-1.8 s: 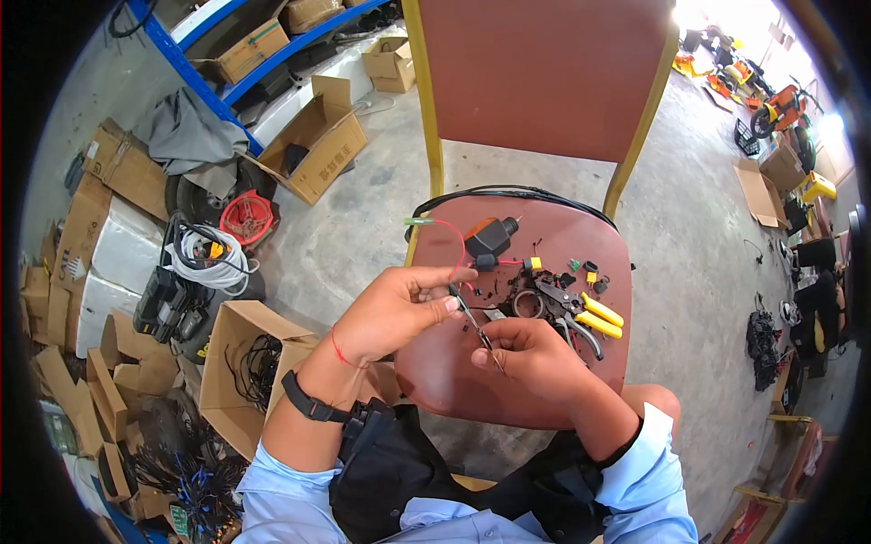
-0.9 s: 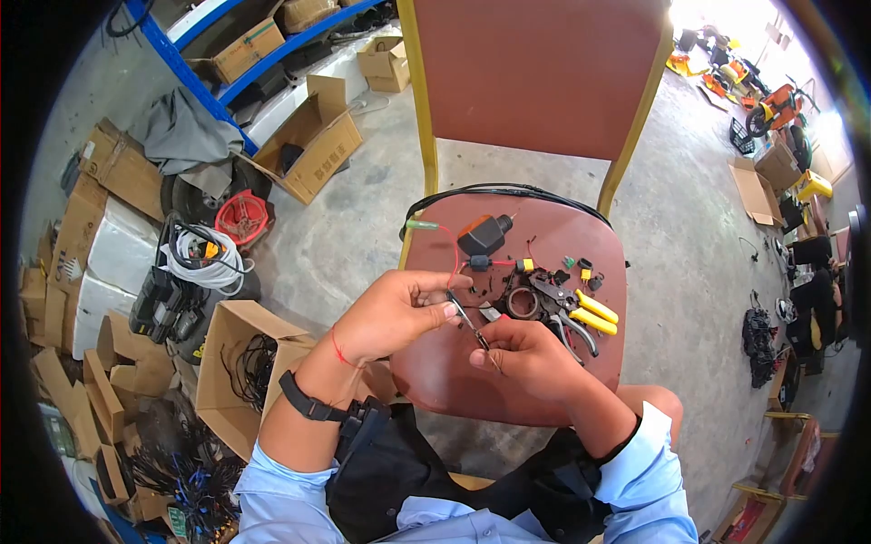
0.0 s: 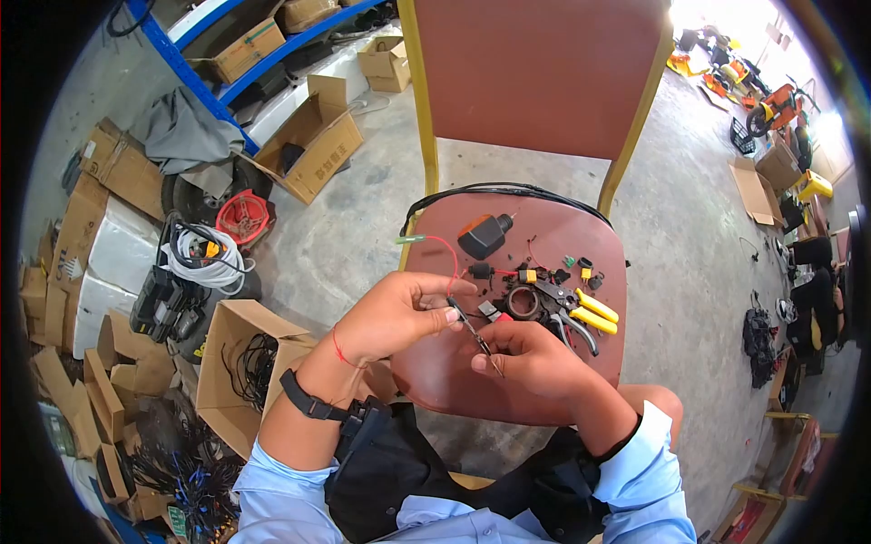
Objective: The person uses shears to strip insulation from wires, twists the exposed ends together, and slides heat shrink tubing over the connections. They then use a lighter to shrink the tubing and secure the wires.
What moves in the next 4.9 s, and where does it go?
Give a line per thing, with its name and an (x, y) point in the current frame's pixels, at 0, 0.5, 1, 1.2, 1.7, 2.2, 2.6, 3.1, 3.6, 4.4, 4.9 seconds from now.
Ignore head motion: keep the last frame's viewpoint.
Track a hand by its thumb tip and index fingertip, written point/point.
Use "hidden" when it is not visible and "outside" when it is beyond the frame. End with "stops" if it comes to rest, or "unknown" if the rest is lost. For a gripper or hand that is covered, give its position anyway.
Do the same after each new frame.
small metal scissors: (479, 341) (478, 342) (483, 338) (485, 329) (486, 325) (484, 324) (487, 315) (484, 317) (471, 348) (483, 368) (489, 419)
wire harness with fuse holder and yellow connector: (460, 279) (462, 281) (462, 279) (464, 275) (464, 272) (464, 269) (471, 267) (472, 275) (473, 285) (469, 302) (499, 344)
left hand: (458, 319)/(473, 297) (458, 328)/(475, 304) (457, 314)/(457, 296) (461, 303)/(457, 287) (455, 294)/(458, 283) (455, 288)/(460, 275) (460, 282)/(476, 265) (465, 295)/(482, 288) (465, 314)/(476, 313) (474, 341)/(478, 332) (484, 365)/(491, 367)
right hand: (475, 361)/(468, 351) (474, 365)/(471, 355) (481, 358)/(470, 349) (484, 352)/(469, 342) (485, 347)/(470, 337) (482, 344)/(466, 336) (492, 343)/(471, 341) (504, 342)/(474, 348) (498, 366)/(450, 378) (523, 382)/(476, 408) (529, 426)/(473, 453)

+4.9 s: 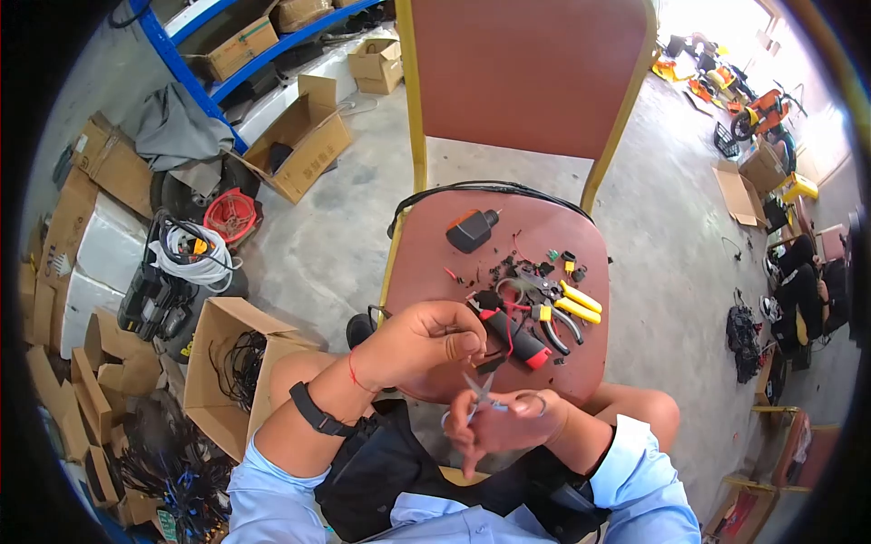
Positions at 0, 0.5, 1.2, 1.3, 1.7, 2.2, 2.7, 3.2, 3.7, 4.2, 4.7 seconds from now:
small metal scissors: (482, 397) (512, 350) (522, 304) (525, 307) (529, 298) (517, 299) (503, 290) (492, 289) (482, 302) (486, 296) (504, 293)
wire harness with fuse holder and yellow connector: (490, 324) (483, 324) (465, 292) (462, 289) (468, 282) (478, 264) (475, 258) (473, 261) (460, 258) (466, 257) (485, 286)
left hand: (477, 343)/(482, 347) (461, 328)/(476, 326) (444, 297)/(455, 286) (445, 296)/(455, 287) (452, 295)/(460, 281) (463, 287)/(471, 268) (463, 277)/(471, 258) (459, 274)/(466, 254) (445, 268)/(455, 239) (454, 274)/(451, 242) (477, 304)/(471, 281)
right hand: (521, 402)/(468, 432) (553, 366)/(486, 376) (517, 327)/(513, 291) (517, 331)/(513, 294) (529, 312)/(538, 288) (528, 321)/(527, 294) (506, 315)/(515, 282) (499, 320)/(503, 286) (483, 335)/(484, 312) (481, 322)/(487, 295) (505, 316)/(508, 283)

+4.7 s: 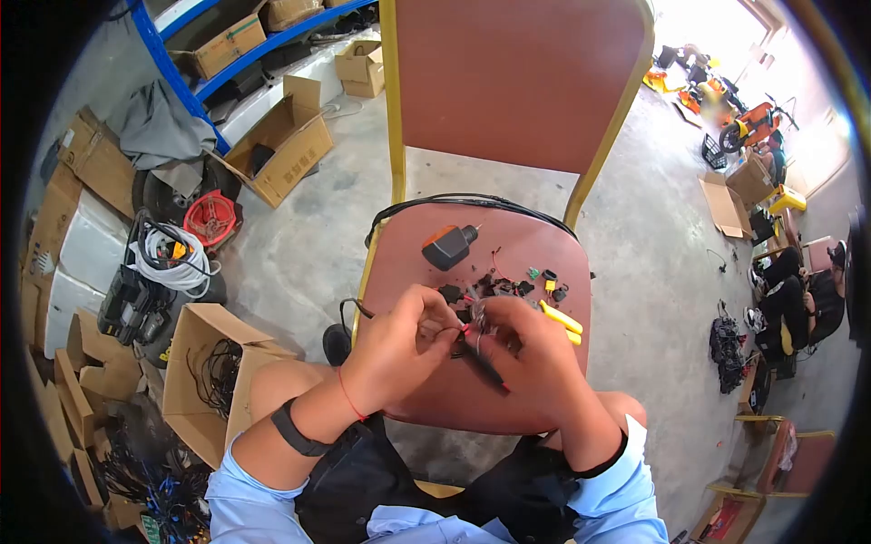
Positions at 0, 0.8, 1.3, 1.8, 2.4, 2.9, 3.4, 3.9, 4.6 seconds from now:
small metal scissors: (479, 321) (477, 344) (493, 329) (489, 321) (491, 321) (460, 358) (460, 360) (457, 362) (452, 356)
wire harness with fuse holder and yellow connector: (459, 313) (419, 283) (422, 289) (427, 290) (435, 286) (422, 271) (420, 270) (423, 271) (426, 273)
left hand: (450, 332)/(445, 308) (453, 322)/(466, 327) (455, 339)/(463, 323) (463, 356)/(470, 337) (450, 345)/(463, 326) (421, 304)/(438, 301) (430, 309)/(447, 310) (433, 307)/(450, 308) (421, 297)/(441, 298)
right hand: (479, 345)/(483, 310) (459, 364)/(467, 338) (456, 354)/(478, 328) (468, 352)/(470, 332) (468, 345)/(471, 326) (464, 392)/(473, 359) (461, 390)/(470, 363) (451, 387)/(455, 373) (446, 381)/(441, 369)

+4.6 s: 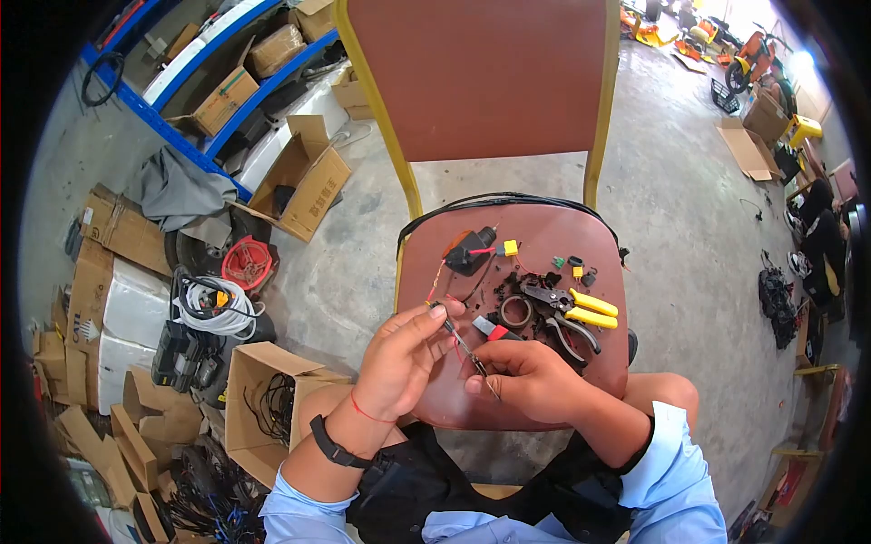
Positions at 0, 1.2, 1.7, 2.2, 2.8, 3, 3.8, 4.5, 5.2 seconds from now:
left hand: (432, 310)/(454, 307) (426, 307)/(423, 307) (434, 312)/(429, 313) (431, 313)/(430, 314) (439, 319)/(436, 315) (442, 320)/(436, 316) (434, 320)/(431, 317) stops
right hand: (471, 387)/(467, 375) (488, 369)/(491, 346) (489, 375)/(488, 341) (486, 377)/(487, 349) (488, 375)/(498, 353) (485, 376)/(490, 349) (481, 378)/(493, 359) (482, 377)/(491, 359) (482, 385)/(486, 358)

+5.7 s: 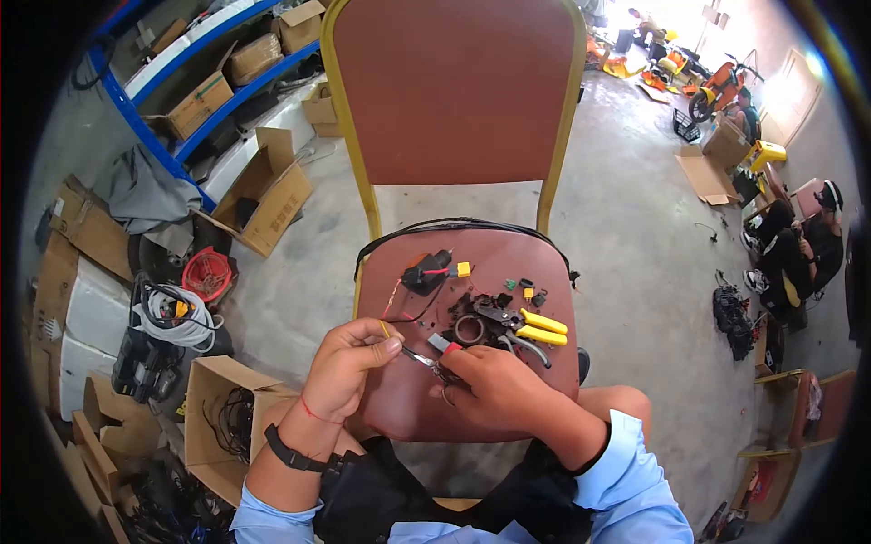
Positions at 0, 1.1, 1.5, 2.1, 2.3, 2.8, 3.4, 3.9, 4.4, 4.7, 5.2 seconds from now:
right hand: (441, 394)/(450, 373) (430, 405)/(436, 397) (430, 401)/(436, 394) (427, 399)/(432, 390) (427, 400)/(432, 389) (427, 399)/(437, 390) (430, 400)/(436, 385) (432, 400)/(433, 384) (429, 399)/(429, 382) (427, 400)/(432, 386) (430, 399)/(441, 389)

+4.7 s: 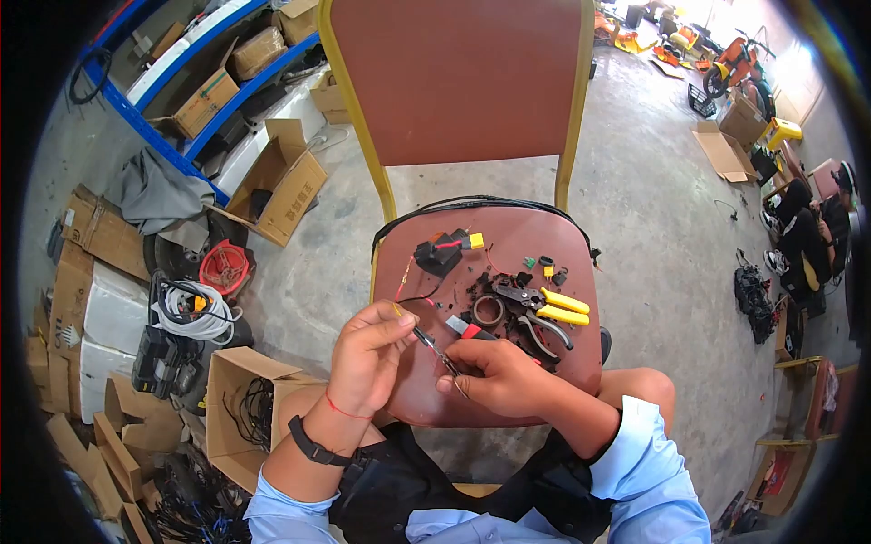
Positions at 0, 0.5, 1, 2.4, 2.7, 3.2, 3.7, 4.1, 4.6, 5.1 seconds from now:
wire harness with fuse holder and yellow connector: (404, 279) (402, 278) (409, 280) (415, 283) (415, 282) (416, 281) (414, 283) (418, 282) (418, 279) (429, 284)
left hand: (404, 319)/(400, 321) (410, 324)/(405, 327) (413, 319)/(413, 317) (436, 339)/(433, 304) (438, 341)/(434, 303) (434, 344)/(432, 302) (432, 346)/(432, 302) (432, 347)/(435, 303) (434, 348)/(434, 304) (446, 347)/(443, 302)
right hand: (443, 385)/(449, 370) (446, 384)/(458, 373) (444, 385)/(450, 369) (443, 374)/(449, 348) (445, 370)/(454, 339) (445, 371)/(451, 346) (445, 370)/(451, 342) (445, 371)/(450, 345) (445, 373)/(446, 350) (450, 373)/(457, 352)

